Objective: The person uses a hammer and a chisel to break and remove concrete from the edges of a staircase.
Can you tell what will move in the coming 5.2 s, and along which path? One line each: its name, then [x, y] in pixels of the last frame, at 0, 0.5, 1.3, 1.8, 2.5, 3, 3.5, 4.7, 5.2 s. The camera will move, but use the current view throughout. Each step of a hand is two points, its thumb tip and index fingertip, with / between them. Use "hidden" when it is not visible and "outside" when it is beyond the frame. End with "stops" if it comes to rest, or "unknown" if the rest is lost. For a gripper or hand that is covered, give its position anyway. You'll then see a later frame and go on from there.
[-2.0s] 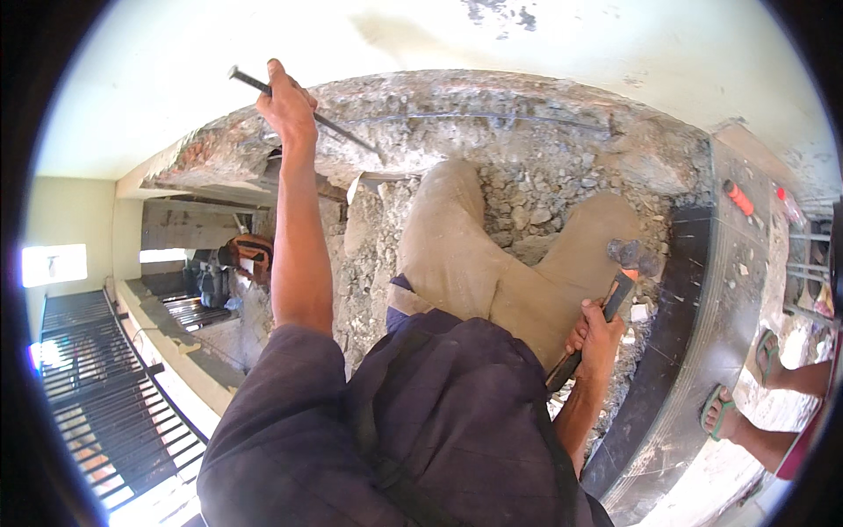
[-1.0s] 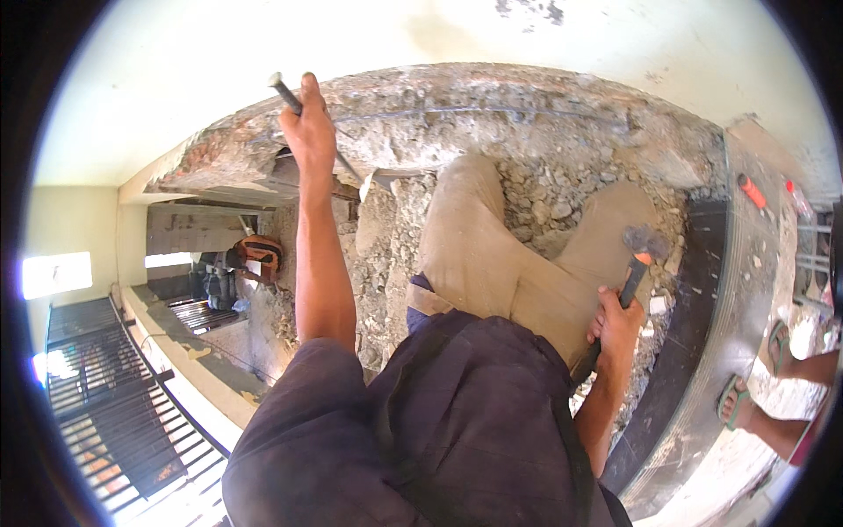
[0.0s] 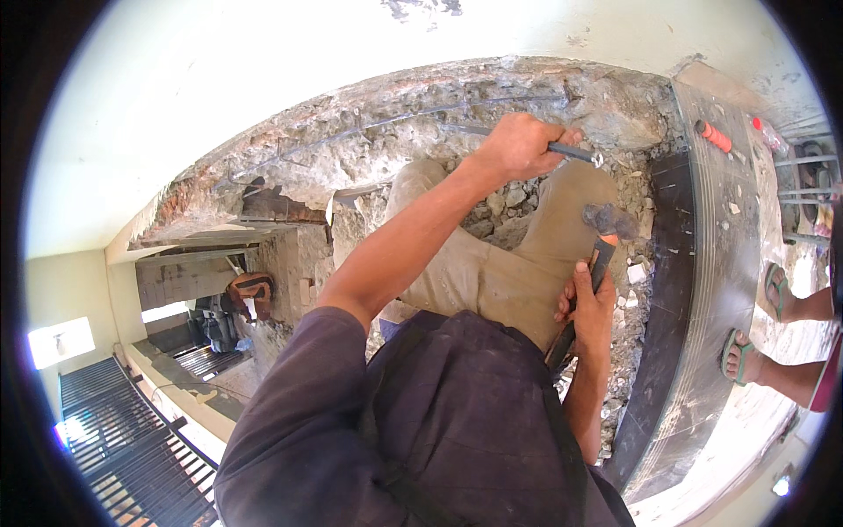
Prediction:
long steel chisel: [533, 142] [543, 135] [545, 124] [540, 124] [527, 124] [521, 116] [523, 115] hidden hidden
hammer with black and orange handle: [593, 274] [696, 302] [625, 256] [753, 329] [626, 231] [679, 238] [753, 282] hidden hidden
left hand: [573, 142]/[555, 147] [592, 125]/[569, 138] [589, 124]/[576, 124] [593, 115]/[570, 123] [574, 112]/[552, 121] [567, 106]/[551, 112] [563, 115]/[555, 111] [536, 131]/[526, 112] [544, 131]/[539, 123]
right hand: [582, 261]/[579, 267] [709, 281]/[683, 285] [623, 236]/[624, 261] [766, 290]/[751, 315] [629, 211]/[630, 236] [680, 207]/[671, 237] [758, 232]/[746, 252] [582, 210]/[589, 200] [583, 199]/[579, 204]

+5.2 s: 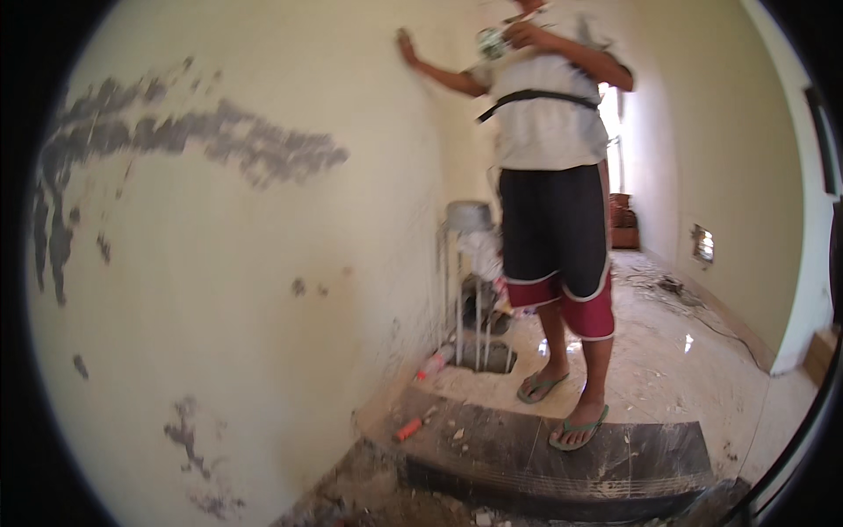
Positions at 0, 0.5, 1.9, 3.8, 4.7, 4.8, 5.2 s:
left hand: [349, 523]/[342, 522] outside outside outside stops

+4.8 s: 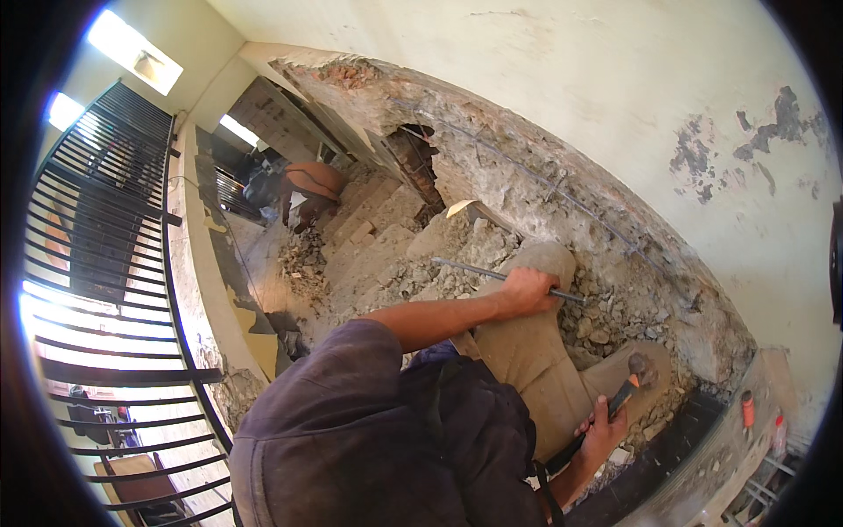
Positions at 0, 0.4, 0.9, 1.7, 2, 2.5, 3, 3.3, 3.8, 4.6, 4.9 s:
long steel chisel: [508, 278] [509, 278] [508, 278] [645, 316] [649, 291] [654, 283] [652, 290] [656, 291] [654, 286] stops
hammer with black and orange handle: [607, 410] [604, 410] [605, 409] [604, 410] [604, 410] [670, 461] [663, 427] outside [705, 505] [655, 421] [683, 501]
left hand: [550, 298]/[553, 289] [550, 297]/[553, 288] [550, 297]/[552, 288] [675, 345]/[654, 335] [683, 321]/[662, 316] [692, 311]/[679, 309] [681, 319]/[672, 312] [680, 323]/[674, 313] [677, 313]/[678, 307] [674, 313]/[681, 308] [668, 316]/[677, 310]
right hand: [606, 397]/[605, 404] [602, 396]/[603, 403] [602, 397]/[603, 406] [598, 400]/[599, 410] [597, 399]/[597, 410] [685, 453]/[675, 445] [681, 414]/[660, 430] [727, 502]/[704, 507] [722, 475]/[698, 486] [663, 404]/[650, 417] [703, 478]/[687, 485]

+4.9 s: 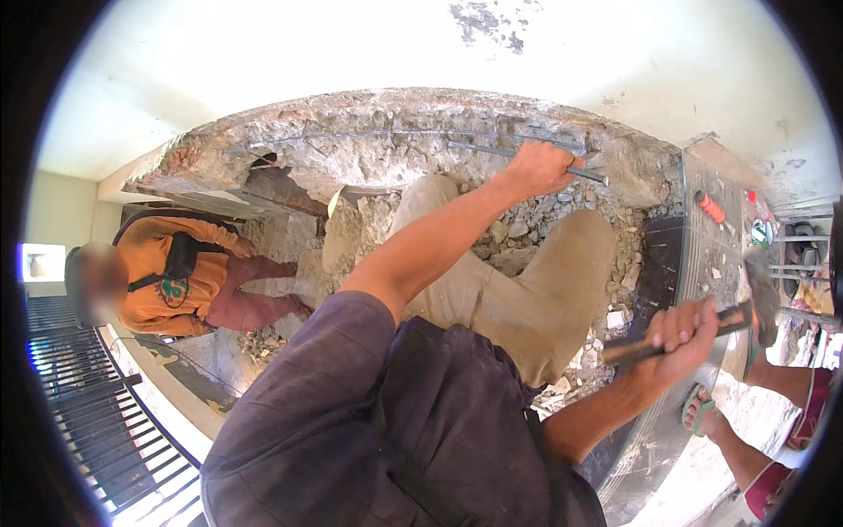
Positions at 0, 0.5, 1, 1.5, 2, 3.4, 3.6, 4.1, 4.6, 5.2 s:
long steel chisel: [529, 159] [507, 152] [551, 129] [543, 125] [556, 131] [356, 349] [422, 303] [436, 415] [449, 447] [308, 283]
hammer with black and orange handle: [698, 329] [615, 305] [637, 318] [658, 268] [701, 297] [530, 240] [525, 238] [507, 233] [522, 249] [524, 244]
left hand: [566, 174]/[573, 164] [546, 152]/[544, 151] [582, 107]/[555, 131] [562, 101]/[545, 121] [562, 132]/[567, 119] outside/[263, 501] outside/[268, 478] outside/[256, 466] outside/[603, 460] [311, 430]/[433, 389]
right hand: [702, 297]/[690, 313] [605, 284]/[604, 304] [625, 301]/[618, 312] [654, 239]/[635, 266] [698, 244]/[678, 279] [497, 282]/[503, 291] [465, 280]/[476, 285] [454, 306]/[468, 307] [482, 272]/[489, 282] [494, 266]/[503, 277]

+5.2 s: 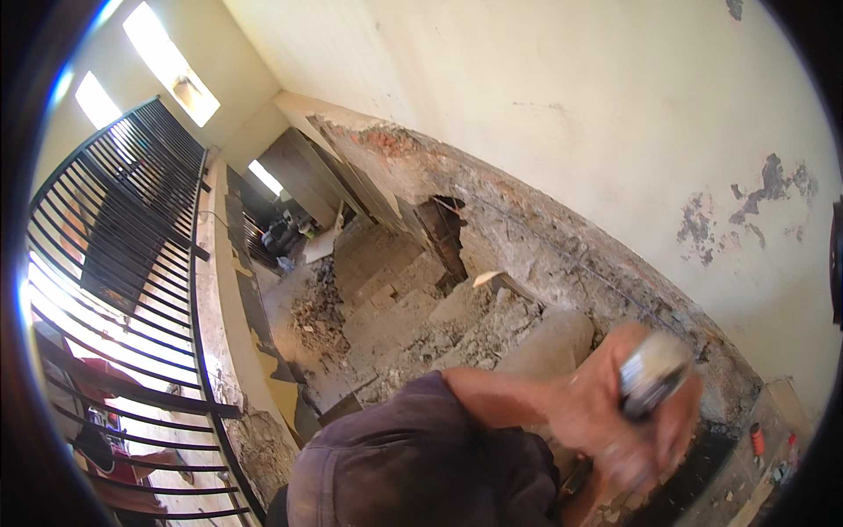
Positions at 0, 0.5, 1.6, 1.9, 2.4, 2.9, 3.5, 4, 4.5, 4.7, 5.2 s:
long steel chisel: [644, 391] [671, 462] [631, 506] [611, 507] [695, 386] [662, 472] [682, 434] [695, 414] [667, 479] [666, 494] [655, 502]
hammer with black and orange handle: [622, 407] [622, 405] [606, 430] [606, 430] [611, 423] [616, 417] [622, 402] [623, 403] [624, 404] [620, 409] [620, 409]
left hand: [617, 456]/[656, 454] [646, 495]/[683, 490] [598, 526]/outside [592, 513]/outside [675, 414]/[666, 450] [580, 499]/[639, 507] [647, 486]/[668, 481] [689, 461]/[696, 454] [564, 522]/[648, 501] outside/[650, 513] outside
right hand: [593, 412]/[592, 423] [598, 421]/[595, 434] [599, 423]/[594, 437] [601, 422]/[595, 437] stops

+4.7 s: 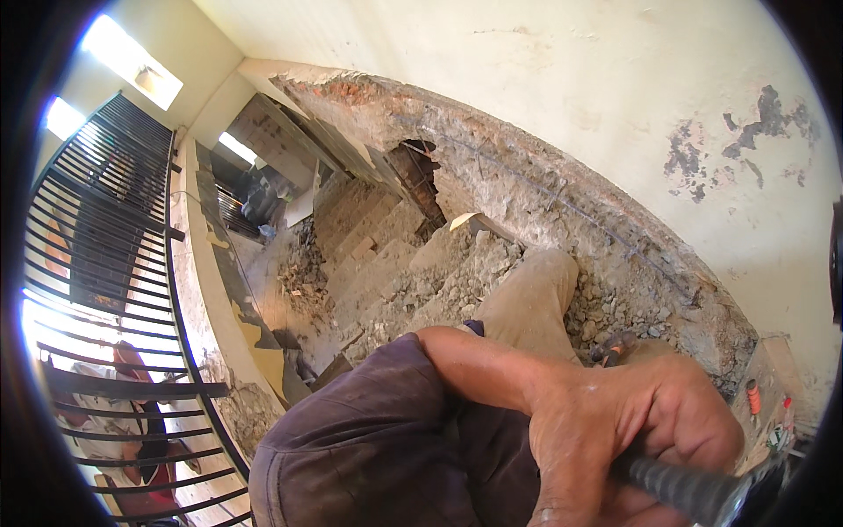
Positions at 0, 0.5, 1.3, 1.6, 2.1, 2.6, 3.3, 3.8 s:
long steel chisel: [669, 484] [656, 504] [664, 128] [623, 183] [630, 178] [602, 173] [590, 170] [594, 176]
hammer with black and orange handle: [610, 356] [610, 355] [589, 388] [593, 385] [600, 390] [599, 382] stops
left hand: outside/[648, 505] outside [666, 68]/[683, 77] [664, 106]/[666, 97] [644, 181]/[640, 175] [617, 172]/[611, 168] [603, 168]/[596, 163] [607, 173]/[600, 169]
right hand: [597, 366]/[590, 379] [597, 367]/[589, 380] [598, 366]/[589, 379] [600, 368]/[589, 378] [610, 364]/[601, 378] [598, 355]/[590, 369] stops

